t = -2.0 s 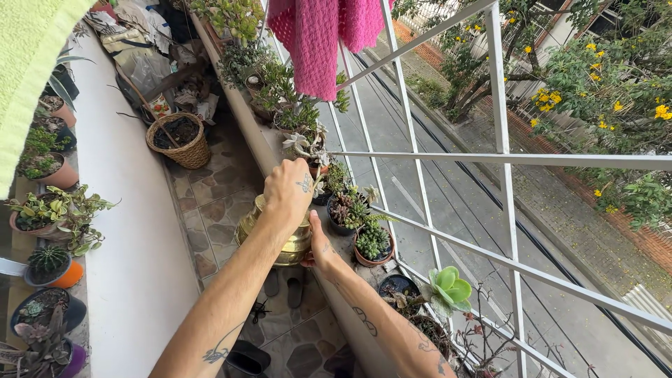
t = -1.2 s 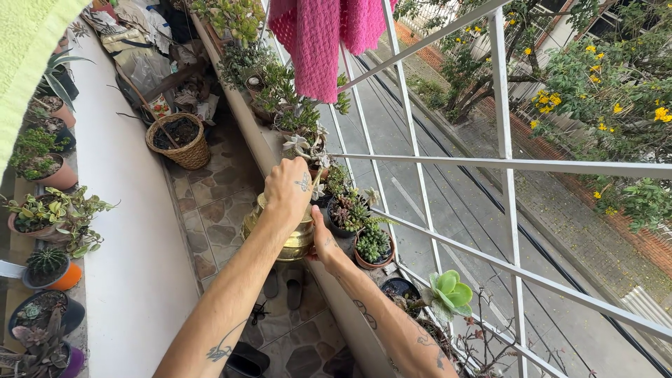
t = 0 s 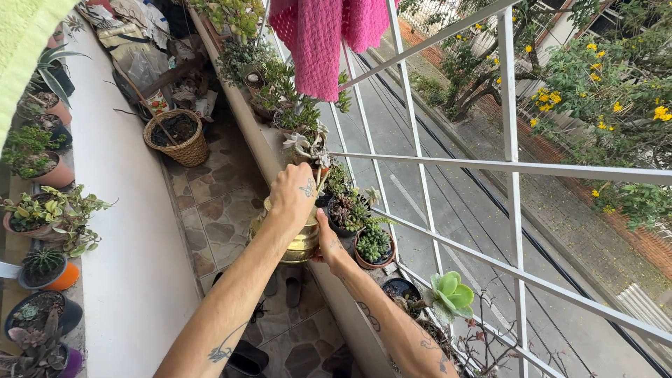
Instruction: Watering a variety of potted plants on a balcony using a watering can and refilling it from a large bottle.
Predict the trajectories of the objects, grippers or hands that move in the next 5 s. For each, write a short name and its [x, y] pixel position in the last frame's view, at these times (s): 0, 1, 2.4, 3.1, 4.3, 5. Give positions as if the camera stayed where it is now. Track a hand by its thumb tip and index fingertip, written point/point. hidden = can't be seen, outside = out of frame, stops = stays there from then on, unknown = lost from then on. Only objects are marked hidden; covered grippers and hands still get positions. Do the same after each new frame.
brass watering can: [292, 235] [281, 253] [241, 164] [259, 172] [255, 165] [254, 170]
left hand: [308, 184]/[305, 185] [274, 214]/[274, 223] [257, 127]/[261, 136] [273, 124]/[267, 120] [267, 110]/[266, 108] [266, 119]/[264, 117]
right hand: [316, 206]/[315, 226] [295, 223]/[304, 226] [281, 175]/[287, 180] [285, 156]/[272, 180] [282, 154]/[270, 174] [281, 159]/[272, 179]

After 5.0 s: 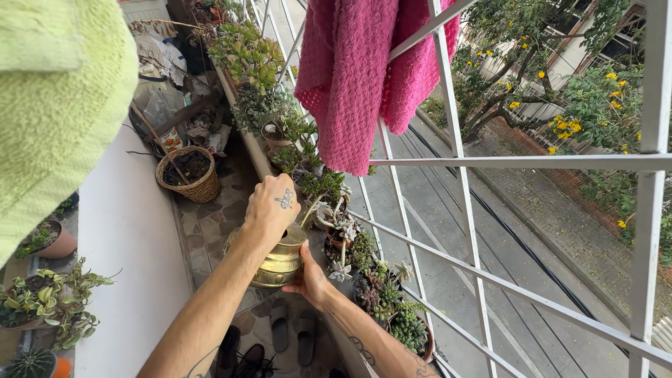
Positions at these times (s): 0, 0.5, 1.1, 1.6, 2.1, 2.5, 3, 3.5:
brass watering can: [273, 257] [272, 267] [255, 231] [263, 206] [261, 204] [262, 203] [264, 204] [267, 207]
left hand: [289, 205]/[287, 200] [277, 213]/[278, 224] [266, 181]/[269, 186] [281, 153]/[271, 150] [275, 153]/[272, 148] [276, 149]/[272, 146] [278, 146]/[272, 144] [280, 152]/[273, 147]
right hand: [303, 240]/[291, 255] [305, 254]/[292, 255] [278, 224]/[288, 229] [285, 199]/[284, 211] [282, 196]/[281, 208] [284, 195]/[281, 208] [286, 195]/[282, 210] [289, 198]/[285, 212]

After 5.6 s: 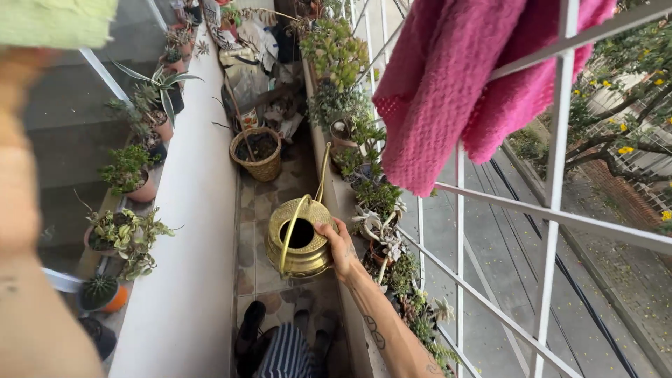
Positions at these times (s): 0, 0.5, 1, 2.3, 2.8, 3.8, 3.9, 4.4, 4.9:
brass watering can: [300, 237] [286, 206] [274, 144] [278, 89] [278, 93] [276, 99] [275, 101] [276, 84] [273, 76]
right hand: [319, 225]/[326, 218] [298, 190]/[313, 192] [283, 138]/[301, 149] [296, 94]/[287, 102] [294, 101]/[286, 106] [289, 105]/[280, 111] [289, 107]/[281, 114] [292, 89]/[284, 102] [293, 77]/[281, 98]

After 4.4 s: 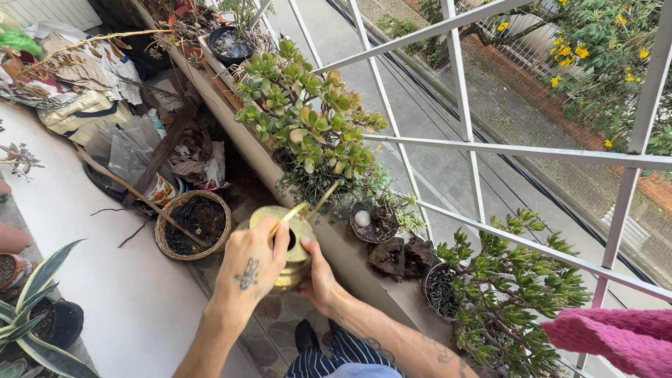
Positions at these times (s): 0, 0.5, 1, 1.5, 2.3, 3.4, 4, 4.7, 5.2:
brass watering can: [277, 250] [263, 237] [272, 236] [267, 236] [276, 254] [279, 262] [119, 177] hidden hidden
left hand: [284, 224]/[280, 240] [288, 191]/[284, 207] [299, 193]/[297, 210] [289, 191]/[291, 206] [284, 221]/[283, 234] [264, 240]/[267, 261] outside/[7, 82] unknown
right hand: [306, 239]/[285, 246] [293, 214]/[272, 236] [304, 215]/[282, 236] [297, 215]/[275, 239] [303, 234]/[283, 248] [302, 242]/[297, 246] [205, 232]/[232, 130] unknown

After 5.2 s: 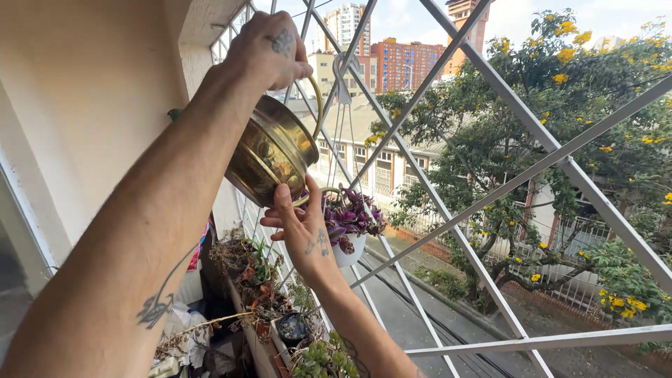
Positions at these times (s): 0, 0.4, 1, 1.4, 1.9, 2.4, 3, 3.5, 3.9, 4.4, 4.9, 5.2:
brass watering can: [267, 150] [264, 138] [255, 135] [249, 135] [260, 135] [255, 137] [255, 144] [260, 154] [248, 205] [149, 367] outside outside
left hand: [310, 73]/[299, 67] [311, 59]/[302, 56] [301, 52]/[288, 50] [297, 53]/[284, 51] [304, 49]/[296, 49] [303, 54]/[293, 54] [302, 58]/[292, 58] [294, 58]/[282, 65] [260, 102]/[247, 111] [121, 288]/[128, 316] outside outside
right hand: [283, 189]/[308, 174] [277, 175]/[303, 164] [266, 172]/[290, 162] [261, 174]/[284, 162] [272, 175]/[296, 160] [269, 178]/[294, 163] [271, 183]/[293, 168] [290, 197]/[306, 176] [287, 247]/[299, 205] [216, 361]/[210, 307] outside outside

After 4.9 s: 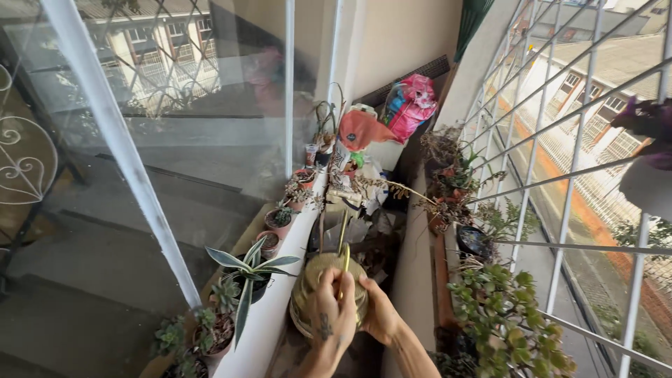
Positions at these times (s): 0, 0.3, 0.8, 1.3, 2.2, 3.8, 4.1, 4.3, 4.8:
brass watering can: [330, 294] [324, 280] [303, 220] [293, 200] [297, 188] hidden outside outside outside
left hand: [348, 272]/[350, 283] [343, 288]/[334, 273] [322, 244]/[294, 217] [296, 214]/[279, 189] [301, 196]/[288, 171] unknown
right hand: [362, 276]/[342, 287] [349, 265]/[335, 275] [322, 201]/[302, 219] [309, 186]/[290, 202] [312, 179]/[290, 191] unknown

